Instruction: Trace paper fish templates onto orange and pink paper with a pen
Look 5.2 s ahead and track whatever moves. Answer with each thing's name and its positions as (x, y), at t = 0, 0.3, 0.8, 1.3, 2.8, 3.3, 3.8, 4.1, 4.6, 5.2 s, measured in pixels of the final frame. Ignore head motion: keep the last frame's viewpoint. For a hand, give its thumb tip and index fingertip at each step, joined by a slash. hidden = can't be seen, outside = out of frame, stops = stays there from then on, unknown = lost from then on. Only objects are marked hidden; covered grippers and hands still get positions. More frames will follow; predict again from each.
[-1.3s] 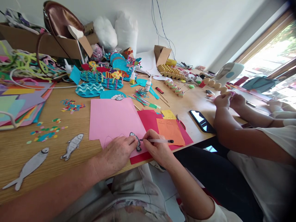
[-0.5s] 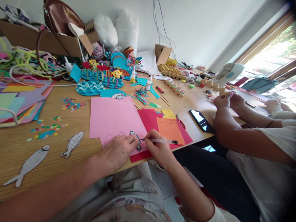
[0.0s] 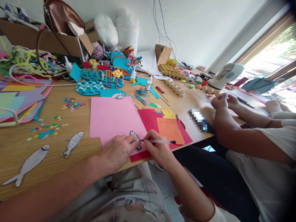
clear pen with black cap: (159, 141) (159, 143) (158, 145) (160, 144) (153, 138) (146, 134) (147, 127) (150, 123) (152, 113) (160, 104)
right hand: (145, 140)/(146, 143) (146, 141)/(147, 144) (146, 142)/(146, 146) (147, 141)/(148, 144) (137, 133)/(137, 135) (132, 129)/(130, 130) (133, 121)/(130, 122) (136, 115)/(133, 113) (145, 102)/(141, 101) (153, 97)/(158, 88)

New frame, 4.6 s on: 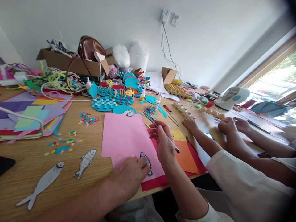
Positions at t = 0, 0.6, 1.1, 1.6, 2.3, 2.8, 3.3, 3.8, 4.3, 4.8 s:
clear pen with black cap: (166, 138) (174, 129) (166, 138) (176, 138) (181, 172) (175, 175) (173, 175) (173, 177) (173, 178) (182, 180)
right hand: (159, 126)/(155, 123) (167, 121)/(170, 112) (159, 130)/(162, 120) (167, 125)/(165, 118) (162, 163)/(161, 163) (160, 168)/(160, 171) (159, 169)/(158, 172) (159, 169)/(158, 173) (159, 170)/(158, 175) (163, 169)/(162, 172)

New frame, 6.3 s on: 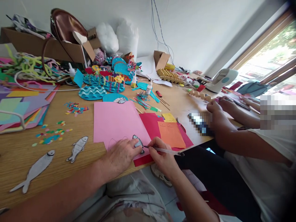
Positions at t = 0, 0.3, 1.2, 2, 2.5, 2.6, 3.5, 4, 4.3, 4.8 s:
clear pen with black cap: (163, 150) (162, 151) (163, 152) (162, 157) (163, 156) (162, 156) (165, 159) (165, 162) stops
left hand: (136, 152)/(140, 151) (137, 152)/(140, 151) (137, 152)/(140, 152) (137, 152)/(139, 151) (137, 152)/(140, 151) (137, 153)/(140, 151) (135, 152)/(139, 151) (137, 153)/(139, 152) (135, 153)/(140, 155) (134, 155)/(139, 157)
right hand: (150, 147)/(150, 149) (150, 147)/(149, 150) (150, 148)/(150, 152) (149, 151)/(148, 154) (149, 150)/(149, 153) (149, 150)/(148, 153) (150, 153)/(150, 156) (151, 156)/(150, 159) stops

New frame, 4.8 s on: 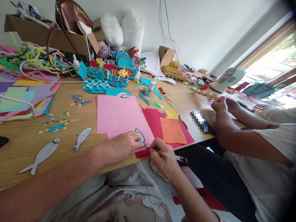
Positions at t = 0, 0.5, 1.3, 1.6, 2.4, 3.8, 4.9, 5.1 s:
clear pen with black cap: (167, 154) (164, 153) (165, 151) (162, 148) (160, 146) (159, 144) (158, 139) (157, 137)
left hand: (136, 148)/(140, 150) (138, 147)/(143, 150) (138, 146)/(143, 148) (139, 145)/(143, 146) (139, 144)/(141, 145) (138, 140)/(140, 145) (136, 138)/(138, 144) (135, 137)/(138, 143)
right hand: (153, 150)/(152, 152) (150, 150)/(148, 151) (152, 150)/(150, 151) (149, 147)/(147, 148) (148, 145)/(147, 146) (146, 145)/(144, 146) (146, 143)/(144, 143) (145, 141)/(143, 142)

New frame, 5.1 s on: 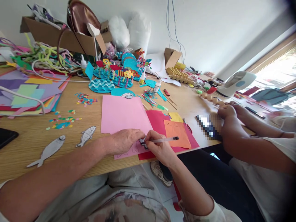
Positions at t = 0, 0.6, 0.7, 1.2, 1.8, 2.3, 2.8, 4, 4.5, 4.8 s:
clear pen with black cap: (161, 140) (160, 140) (160, 140) (170, 139) (169, 151) (167, 155) (167, 154) (178, 155) (173, 159) (175, 159)
small round paper fish template: (142, 141) (142, 141) (142, 141) (142, 141) (146, 140) (146, 139) (141, 117) (93, 110) (91, 112) (105, 113)
left hand: (138, 139)/(141, 144) (138, 138)/(140, 143) (138, 138)/(140, 143) (138, 137)/(144, 142) (137, 133)/(146, 137) (139, 137)/(145, 136) (133, 117)/(135, 117) (93, 108)/(96, 110) (93, 108)/(98, 109) (110, 107)/(114, 106)
right hand: (149, 143)/(147, 144) (148, 142)/(147, 143) (148, 142)/(147, 143) (155, 139)/(154, 140) (157, 139)/(153, 137) (157, 142)/(155, 138) (157, 142)/(155, 138) (163, 141)/(163, 138) (162, 145)/(161, 141) (162, 144)/(161, 140)

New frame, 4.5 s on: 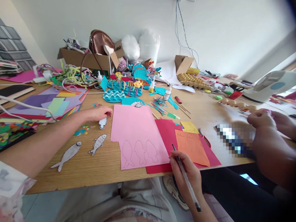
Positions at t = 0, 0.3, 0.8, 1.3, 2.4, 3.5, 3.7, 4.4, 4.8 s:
clear pen with black cap: (185, 176) (187, 178) (182, 170) (175, 173) (171, 173) (171, 174) (172, 174) (173, 175) (180, 173)
small round paper fish template: (103, 121) (114, 123) (164, 146) (162, 149) stops
left hand: (105, 117)/(109, 118) (119, 117)/(123, 116) (162, 138)/(168, 136) (157, 137)/(164, 139) (152, 145)/(158, 149) (149, 143)/(159, 151) (146, 138)/(160, 146) (150, 140)/(162, 149) (153, 145)/(160, 151)
right hand: (171, 159)/(170, 154) (171, 158)/(171, 153) (168, 156)/(171, 148) (167, 159)/(165, 153) (166, 158)/(162, 154) (166, 159)/(161, 154) (166, 159)/(161, 155) (165, 158)/(161, 156) (169, 158)/(168, 155)

